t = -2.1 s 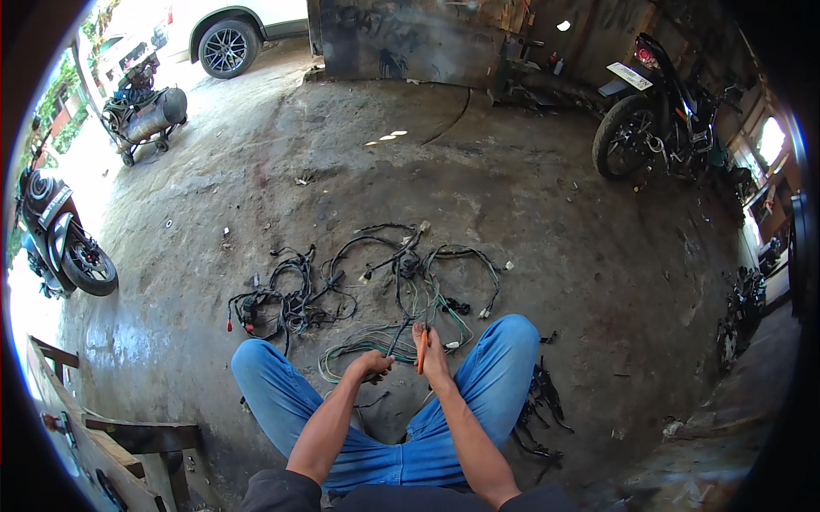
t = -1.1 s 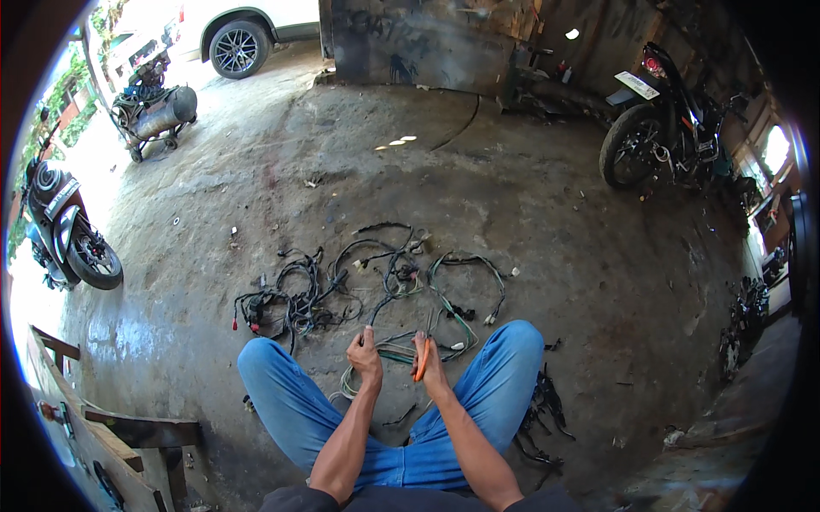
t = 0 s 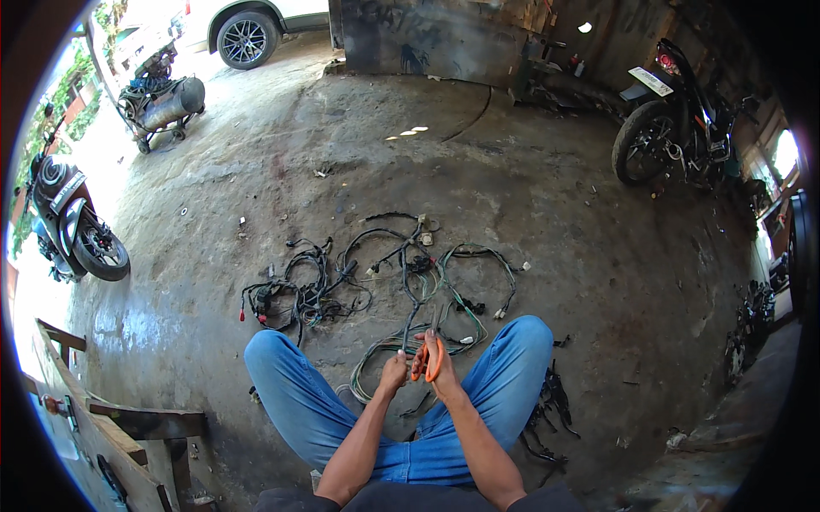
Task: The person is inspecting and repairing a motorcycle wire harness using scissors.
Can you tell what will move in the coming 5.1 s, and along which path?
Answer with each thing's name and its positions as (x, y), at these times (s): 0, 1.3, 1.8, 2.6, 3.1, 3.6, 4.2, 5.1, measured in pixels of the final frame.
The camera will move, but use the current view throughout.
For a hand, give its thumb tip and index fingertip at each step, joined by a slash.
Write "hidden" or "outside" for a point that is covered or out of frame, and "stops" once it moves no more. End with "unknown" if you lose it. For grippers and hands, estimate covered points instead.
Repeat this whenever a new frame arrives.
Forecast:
orange-handled scissors: (432, 347) (414, 365) (417, 365) (430, 353) (430, 344) (425, 348) (414, 382) (415, 370)
black-sleeved wire harness with green wires: (411, 315) (407, 315) (413, 314) (425, 312) (424, 309) (421, 306) (385, 312) (400, 312)
left hand: (401, 349)/(413, 359) (397, 335)/(407, 343) (405, 337)/(414, 343) (414, 333)/(417, 350) (412, 336)/(417, 342) (394, 322)/(408, 337) (370, 287)/(388, 302) (395, 319)/(413, 341)
right hand: (433, 333)/(417, 340) (416, 346)/(403, 365) (423, 344)/(408, 364) (438, 331)/(422, 351) (436, 320)/(421, 340) (425, 325)/(417, 347) (412, 362)/(404, 379) (416, 350)/(405, 371)

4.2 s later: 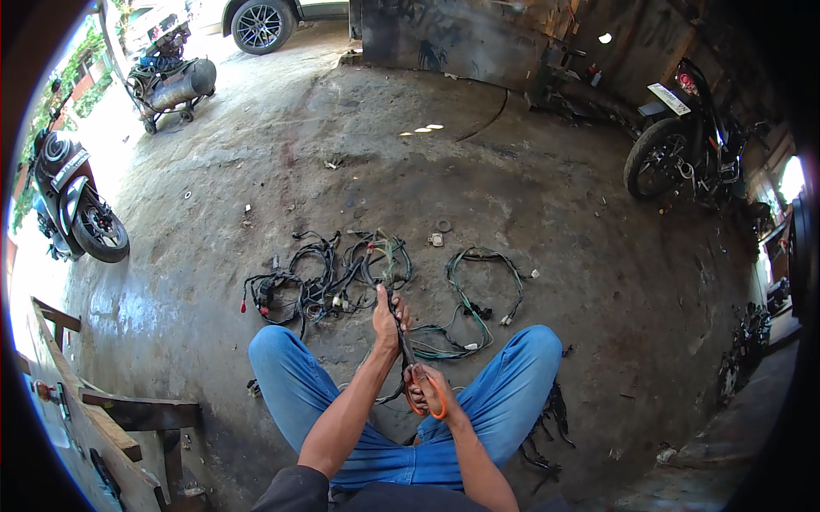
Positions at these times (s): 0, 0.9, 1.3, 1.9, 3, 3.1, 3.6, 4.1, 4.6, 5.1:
orange-handled scissors: (420, 387) (420, 373) (422, 372) (476, 298) (427, 368) (424, 367) (424, 367) (428, 363) (425, 365) (429, 359)
black-sleeved wire harness with green wires: (393, 314) (407, 313) (417, 317) (447, 330) (411, 313) (398, 309) (410, 319) (416, 321) (412, 319) (420, 319)
left hand: (378, 286)/(396, 303) (401, 320)/(418, 343) (408, 322)/(425, 343) (445, 355)/(442, 383) (405, 321)/(413, 329) (389, 317)/(401, 321) (407, 333)/(415, 340) (414, 337)/(425, 337) (408, 335)/(420, 338) (413, 330)/(421, 347)
right hand: (419, 366)/(409, 383) (423, 354)/(410, 374) (420, 353)/(413, 368) (482, 272)/(472, 292) (437, 347)/(417, 370) (435, 350)/(408, 369) (431, 345)/(411, 367) (435, 340)/(420, 366) (431, 341)/(417, 367) (432, 336)/(420, 358)

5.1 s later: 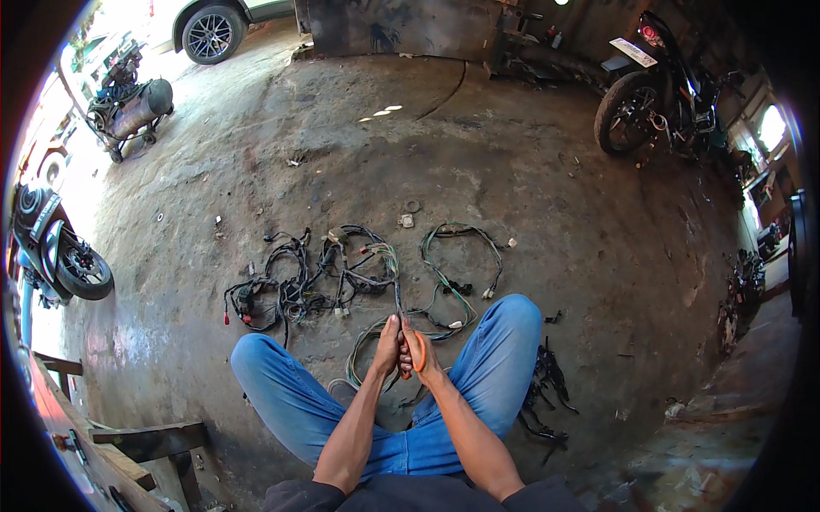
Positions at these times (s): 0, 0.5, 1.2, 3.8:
orange-handled scissors: (411, 344) (411, 332) (416, 341) (469, 307)
black-sleeved wire harness with green wires: (397, 305) (401, 304) (401, 300) (426, 319)
left hand: (392, 317)/(402, 333) (391, 314)/(406, 327) (384, 292)/(411, 311) (427, 347)/(418, 354)
right hand: (410, 321)/(403, 345) (409, 306)/(409, 332) (410, 313)/(405, 337) (473, 278)/(467, 294)

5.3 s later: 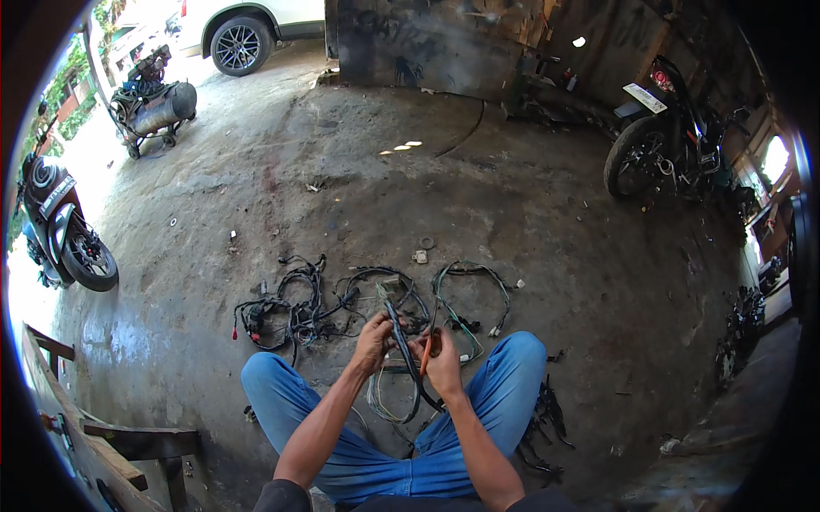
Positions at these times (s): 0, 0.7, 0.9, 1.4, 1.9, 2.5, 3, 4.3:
orange-handled scissors: (428, 343) (438, 356) (435, 358) (426, 363) (433, 356) (425, 362) (439, 355) (427, 388)
left hand: (391, 320)/(397, 315) (394, 327)/(390, 312) (403, 340)/(400, 325) (411, 351)/(405, 334) (404, 338)/(397, 324) (376, 317)/(384, 323) (377, 296)/(381, 310) (377, 305)/(375, 329)
right hand: (414, 342)/(426, 336) (432, 350)/(430, 348) (429, 352)/(427, 349) (425, 352)/(418, 355) (417, 353)/(430, 347) (411, 357)/(417, 350) (429, 347)/(436, 342) (419, 368)/(410, 380)

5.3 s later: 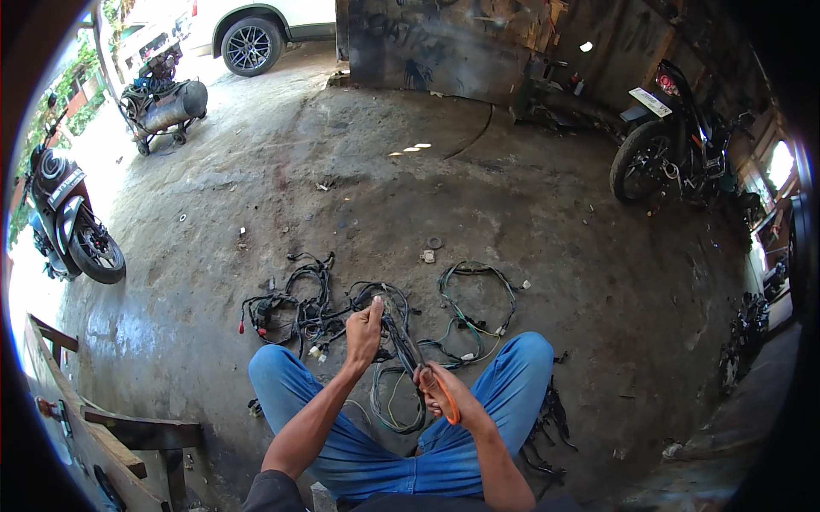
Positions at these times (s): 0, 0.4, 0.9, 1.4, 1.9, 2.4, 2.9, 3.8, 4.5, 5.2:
orange-handled scissors: (434, 388) (427, 389) (424, 387) (426, 383) (420, 379) (426, 378) (417, 378) (420, 378) (421, 386) (417, 384)
left hand: (378, 299)/(370, 326) (377, 300)/(372, 328) (378, 301)/(371, 329) (375, 302)/(369, 328) (371, 304)/(372, 332) (361, 292)/(361, 320) (361, 302)/(364, 330) (370, 306)/(364, 334) stops
right hand: (427, 368)/(419, 382) (417, 375)/(412, 388) (411, 375)/(406, 381) (413, 371)/(409, 381) (414, 358)/(408, 377) (410, 363)/(412, 374) (399, 364)/(401, 373) (403, 366)/(405, 377) (402, 373)/(406, 389) (400, 368)/(400, 385)

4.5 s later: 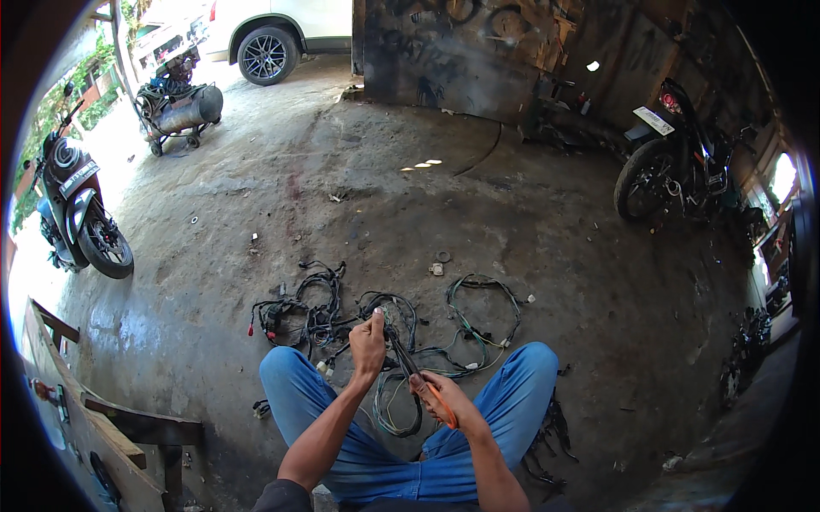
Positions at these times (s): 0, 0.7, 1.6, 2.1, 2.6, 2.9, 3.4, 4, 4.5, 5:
orange-handled scissors: (429, 390) (425, 388) (423, 383) (429, 396) (429, 394) (429, 379) (562, 392) hidden hidden hidden
left hand: (376, 310)/(372, 337) (379, 315)/(374, 340) (385, 318)/(383, 341) (399, 327)/(396, 348) (402, 329)/(400, 348) (407, 334)/(402, 353) (386, 314)/(389, 332) (400, 330)/(406, 324) (388, 326)/(384, 323) (381, 326)/(375, 318)
right hand: (412, 377)/(414, 393) (410, 372)/(408, 389) (418, 358)/(408, 383) (425, 376)/(417, 399) (430, 374)/(419, 395) (437, 351)/(418, 376) (566, 369)/(551, 380) (538, 470)/(545, 468) unknown

